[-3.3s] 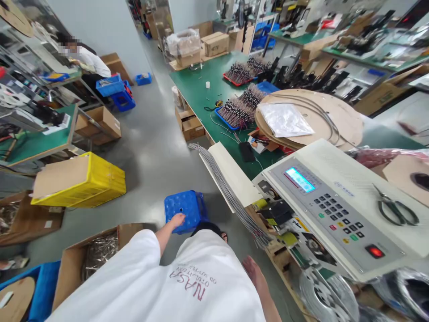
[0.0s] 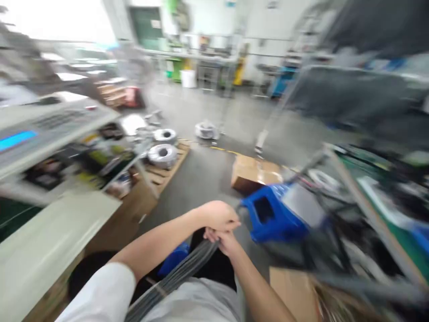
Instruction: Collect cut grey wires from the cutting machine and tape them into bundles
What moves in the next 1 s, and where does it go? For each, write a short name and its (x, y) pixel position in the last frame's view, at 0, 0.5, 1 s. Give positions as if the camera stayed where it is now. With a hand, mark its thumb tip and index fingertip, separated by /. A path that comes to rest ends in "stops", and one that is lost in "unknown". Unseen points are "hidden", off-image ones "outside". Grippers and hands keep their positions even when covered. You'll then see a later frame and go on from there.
bundle of cut grey wires: (180, 273) (160, 269) (165, 254)
left hand: (237, 226)/(230, 226) (98, 152)/(108, 150) unknown
right hand: (208, 231)/(213, 238) (178, 204)/(180, 203) (179, 200)/(179, 199)

